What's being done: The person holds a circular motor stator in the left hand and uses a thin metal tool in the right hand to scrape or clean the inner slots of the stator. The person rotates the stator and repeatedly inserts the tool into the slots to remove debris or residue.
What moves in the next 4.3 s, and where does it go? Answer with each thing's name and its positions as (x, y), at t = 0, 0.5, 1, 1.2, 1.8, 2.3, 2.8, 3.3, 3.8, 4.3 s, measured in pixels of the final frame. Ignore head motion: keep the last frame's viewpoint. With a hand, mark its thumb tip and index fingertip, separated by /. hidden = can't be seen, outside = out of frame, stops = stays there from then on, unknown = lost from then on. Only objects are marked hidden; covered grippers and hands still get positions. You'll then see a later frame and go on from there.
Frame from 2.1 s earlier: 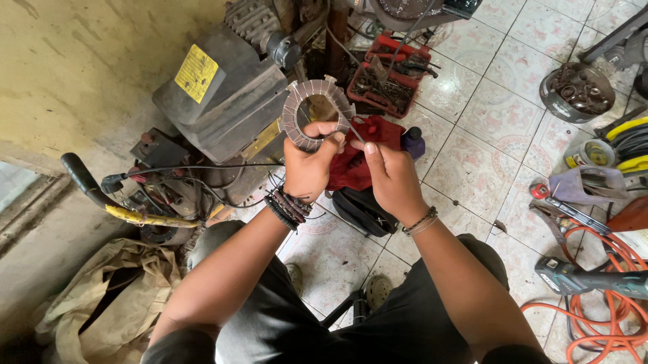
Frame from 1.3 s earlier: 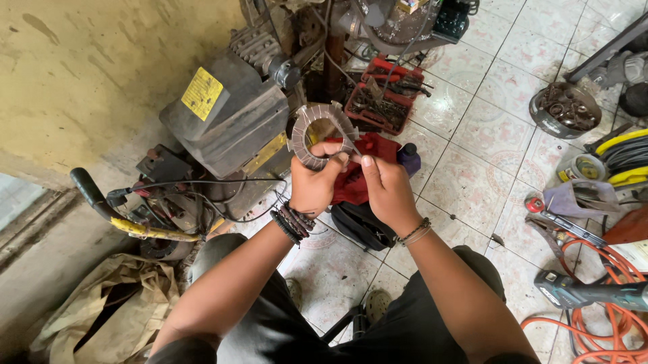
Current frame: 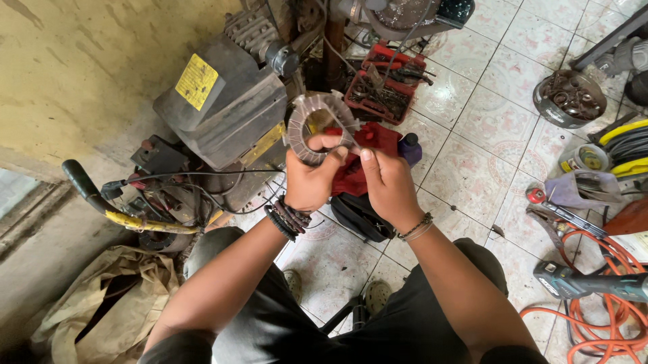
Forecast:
slotted metal ring (stator): (321, 129) (321, 128) (323, 129) (332, 134) (324, 130) (328, 132) (332, 137) (319, 128) (323, 131) (329, 135)
left hand: (346, 146)/(348, 137) (349, 146)/(351, 138) (348, 148)/(348, 139) (355, 154)/(355, 145) (350, 147)/(351, 142) (351, 150)/(353, 144) (357, 154)/(357, 147) (345, 145)/(346, 139) (349, 148)/(348, 144) (351, 152)/(352, 147)

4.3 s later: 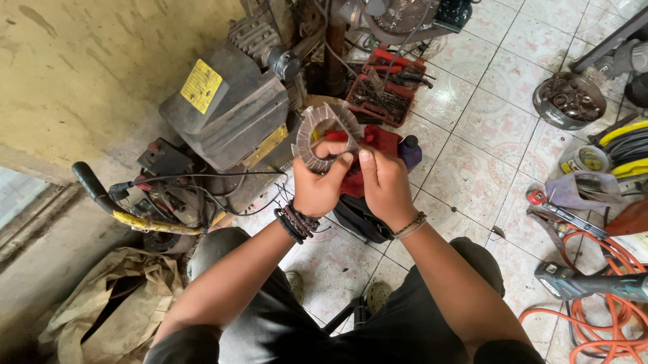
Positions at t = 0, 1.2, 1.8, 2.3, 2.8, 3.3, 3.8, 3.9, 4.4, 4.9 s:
slotted metal ring (stator): (328, 138) (329, 138) (307, 127) (318, 133) (326, 139) stops
left hand: (350, 153)/(351, 148) (352, 156)/(353, 150) (330, 143)/(330, 138) (341, 150)/(340, 145) (347, 155)/(346, 148) stops
right hand: (365, 149)/(352, 152) (366, 153)/(354, 161) (363, 155)/(346, 154) (365, 156)/(350, 153) (363, 153)/(356, 167) (363, 152)/(360, 172) (363, 154)/(354, 165) (363, 154)/(354, 164) (361, 153)/(357, 170) (361, 153)/(359, 172)

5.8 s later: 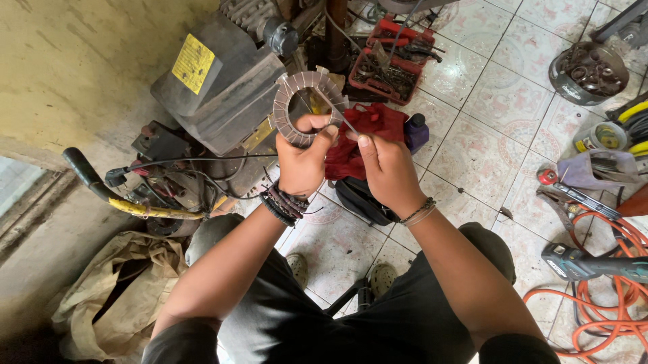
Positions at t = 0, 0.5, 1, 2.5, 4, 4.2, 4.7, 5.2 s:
slotted metal ring (stator): (309, 108) (312, 111) (309, 109) (319, 117) (292, 102) (311, 111) (305, 108) (316, 115)
left hand: (334, 126)/(334, 121) (340, 128)/(339, 120) (336, 126)/(337, 118) (346, 134)/(347, 130) (319, 119)/(320, 111) (337, 131)/(335, 122) (331, 128)/(331, 120) (342, 135)/(342, 128)
right hand: (365, 137)/(350, 138) (366, 140)/(353, 140) (364, 134)/(357, 152) (368, 138)/(356, 145) (368, 159)/(350, 121) (369, 157)/(350, 118) (371, 158)/(351, 118) (370, 153)/(350, 113)

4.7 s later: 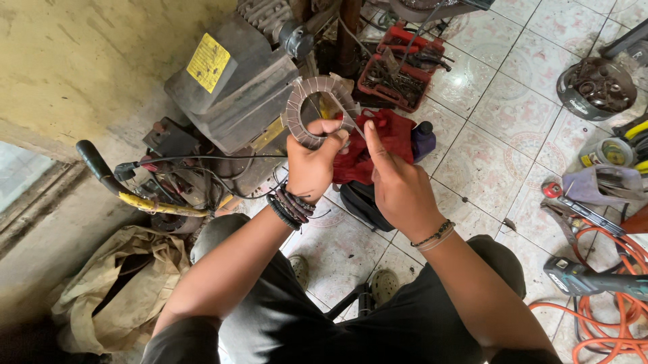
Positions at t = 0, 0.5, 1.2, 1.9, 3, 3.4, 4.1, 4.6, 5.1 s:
slotted metal ring (stator): (320, 111) (331, 119) (320, 113) (338, 124) (338, 123) (325, 113) (340, 124) (337, 124) (333, 121)
left hand: (345, 133)/(345, 125) (355, 140)/(355, 133) (346, 133)/(347, 127) (363, 145)/(364, 138) (360, 144)/(362, 138) (351, 135)/(352, 130) (363, 143)/(366, 137) (361, 141)/(363, 137) (359, 138)/(362, 134)

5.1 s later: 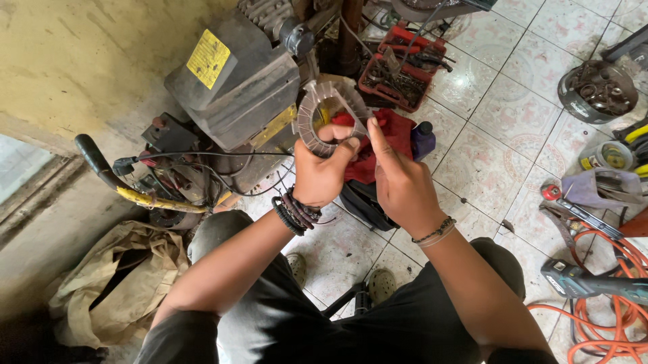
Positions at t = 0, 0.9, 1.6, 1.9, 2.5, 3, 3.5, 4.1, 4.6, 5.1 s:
slotted metal ring (stator): (330, 118) (328, 112) (334, 120) (328, 113) (329, 100) (311, 95) (301, 91) (329, 109) (335, 116) (318, 104)
thin flat metal tool: (352, 112) (395, 105) (363, 127) (360, 124) (364, 115) (358, 123) stops
left hand: (356, 136)/(359, 132) (351, 139)/(353, 130) (343, 139)/(347, 133) (344, 137)/(347, 131) (350, 123)/(351, 113) (334, 115)/(333, 107) (324, 110)/(323, 102) (351, 131)/(349, 121) (357, 137)/(359, 130) (342, 127)/(343, 120)
right hand: (380, 155)/(361, 115) (410, 150)/(413, 108) (403, 150)/(386, 126) (394, 153)/(376, 129) (388, 148)/(375, 120) (383, 153)/(368, 128) (386, 155)/(371, 130) stops

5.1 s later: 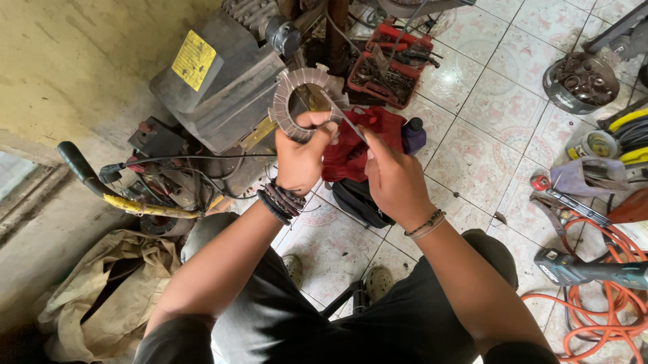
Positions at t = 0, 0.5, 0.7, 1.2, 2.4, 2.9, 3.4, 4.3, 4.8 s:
slotted metal ring (stator): (308, 103) (303, 106) (319, 114) (306, 106) (298, 99) (306, 97) (313, 99) (322, 110) (301, 99)
thin flat metal tool: (345, 118) (344, 121) (346, 117) (345, 119) (346, 122) (376, 116) (356, 114) (345, 119) (354, 122)
left hand: (333, 125)/(333, 118) (328, 126)/(329, 119) (344, 135)/(345, 128) (332, 125)/(333, 119) (323, 120)/(324, 113) (326, 122)/(326, 112) (327, 127)/(331, 118) (342, 132)/(344, 124) (326, 121)/(327, 112)
right hand: (373, 153)/(361, 131) (373, 154)/(358, 132) (375, 152)/(361, 131) (373, 153)/(358, 131) (377, 155)/(361, 134) (399, 147)/(385, 120) (381, 145)/(366, 122) (370, 152)/(357, 133) (374, 149)/(358, 125)

